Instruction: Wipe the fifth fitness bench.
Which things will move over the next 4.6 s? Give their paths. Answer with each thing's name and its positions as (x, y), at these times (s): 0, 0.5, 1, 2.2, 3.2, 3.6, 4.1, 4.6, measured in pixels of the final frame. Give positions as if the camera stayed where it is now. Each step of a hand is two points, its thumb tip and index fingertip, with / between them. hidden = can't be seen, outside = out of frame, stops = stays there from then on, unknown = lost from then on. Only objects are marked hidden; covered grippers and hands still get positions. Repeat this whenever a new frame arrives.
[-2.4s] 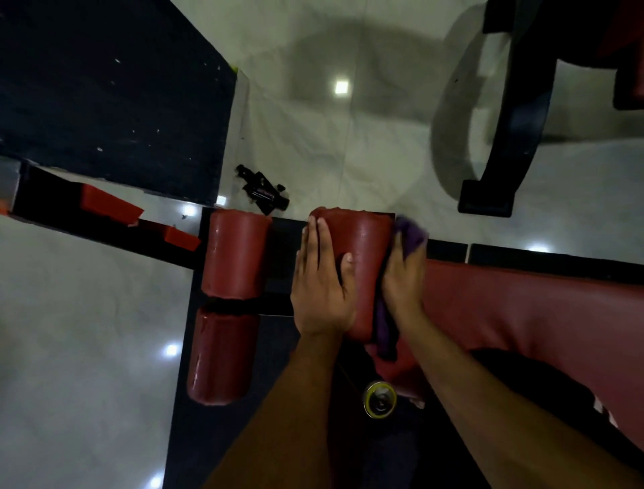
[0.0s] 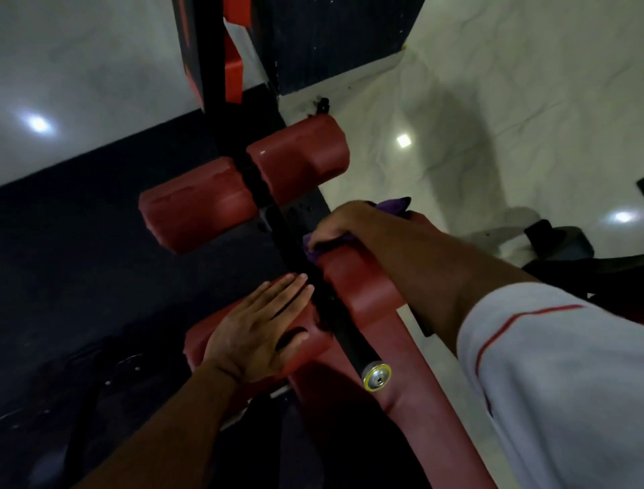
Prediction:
purple cleaning cloth: hidden hidden (395, 340) (269, 454) (111, 254) (141, 192) (174, 188) (95, 198)

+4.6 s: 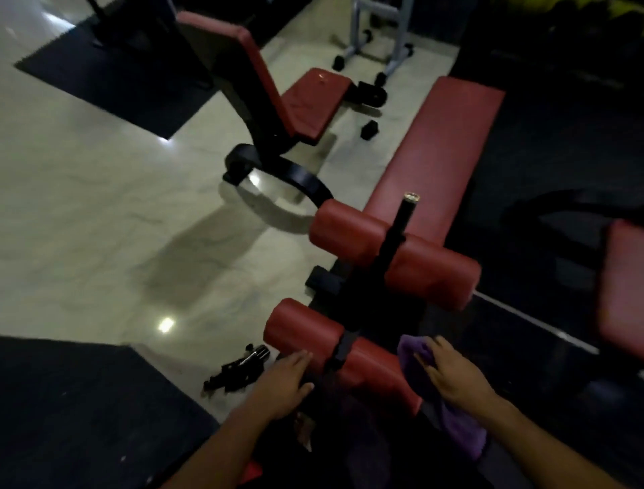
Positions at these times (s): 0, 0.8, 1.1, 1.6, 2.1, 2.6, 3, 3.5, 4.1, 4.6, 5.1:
purple cleaning cloth: (441, 395) (369, 361) (414, 391) (391, 376) (366, 367) (400, 362) (401, 392) (392, 363) (391, 439) (333, 409) (348, 406)
left hand: (313, 378)/(311, 347) (330, 333)/(329, 319) stops
right hand: (417, 363)/(417, 347) (347, 368)/(350, 340) (402, 416)/(394, 376) (381, 391)/(377, 362) (359, 331)/(363, 332) (397, 342)/(397, 348) (399, 359)/(400, 356) (378, 339)/(376, 341) (421, 435)/(419, 423) (382, 443)/(382, 445) (359, 413)/(353, 401)

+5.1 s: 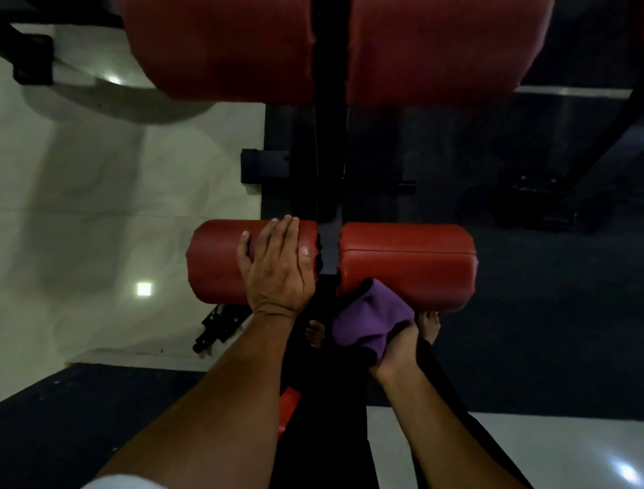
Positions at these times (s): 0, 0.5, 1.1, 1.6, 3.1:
purple cleaning cloth: (370, 318) (496, 275) (281, 247) (273, 266) (225, 275)
left hand: (302, 246)/(291, 219) (296, 251)/(274, 226) (359, 300)/(338, 317) (362, 283)/(340, 303) (365, 281)/(338, 306)
right hand: (389, 319)/(373, 307) (493, 223)/(474, 217) (313, 270)/(268, 286) (317, 298)/(285, 302) (231, 326)/(214, 318)

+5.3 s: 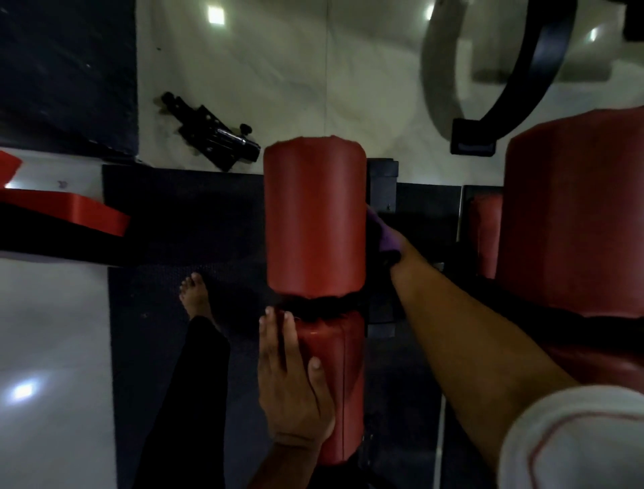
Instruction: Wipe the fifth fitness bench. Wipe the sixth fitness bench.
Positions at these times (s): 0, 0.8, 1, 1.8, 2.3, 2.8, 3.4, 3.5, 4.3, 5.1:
purple cleaning cloth: hidden hidden hidden hidden (486, 346) hidden outside outside hidden hidden

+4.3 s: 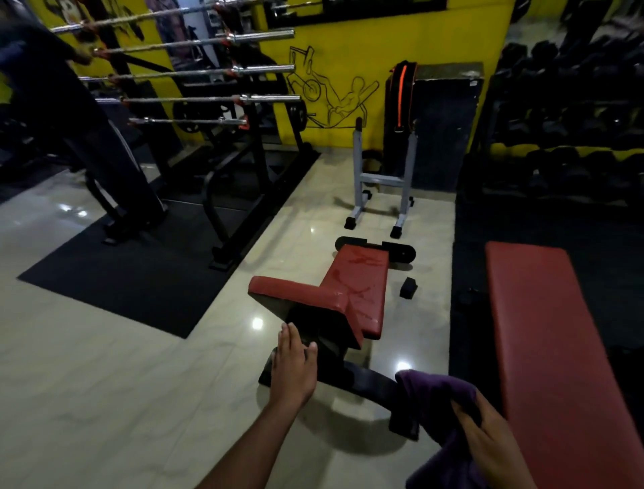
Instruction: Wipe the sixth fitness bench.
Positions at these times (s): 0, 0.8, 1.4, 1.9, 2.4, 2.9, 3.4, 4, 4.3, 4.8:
purple cleaning cloth: (441, 423) (330, 290) (301, 281) (274, 276) (331, 270) (332, 308) (322, 282) (288, 275) (295, 290) (275, 288)
right hand: (451, 405)/(445, 388) (324, 308)/(301, 293) (320, 302)/(293, 303) (272, 287)/(252, 297) (333, 273)/(315, 267) (314, 298)/(310, 303) (319, 283)/(305, 283) (280, 282)/(262, 276) (290, 292)/(284, 297) (273, 289)/(261, 290)

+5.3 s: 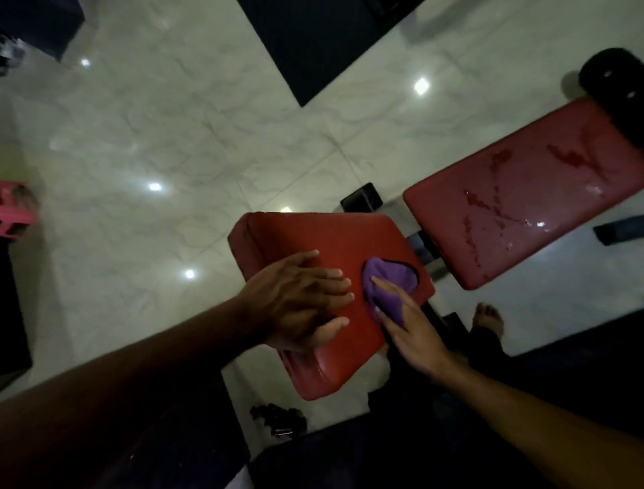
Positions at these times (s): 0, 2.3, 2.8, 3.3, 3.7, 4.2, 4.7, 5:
purple cleaning cloth: (388, 287) (393, 220) (405, 227) (439, 309) (332, 381) (389, 353) (362, 362) (390, 366)
right hand: (378, 302)/(374, 278) (379, 218)/(380, 210) (396, 232)/(401, 228) (434, 268)/(428, 266) (322, 422)/(331, 384) (389, 367)/(403, 345) (367, 360)/(380, 348) (416, 354)/(414, 344)

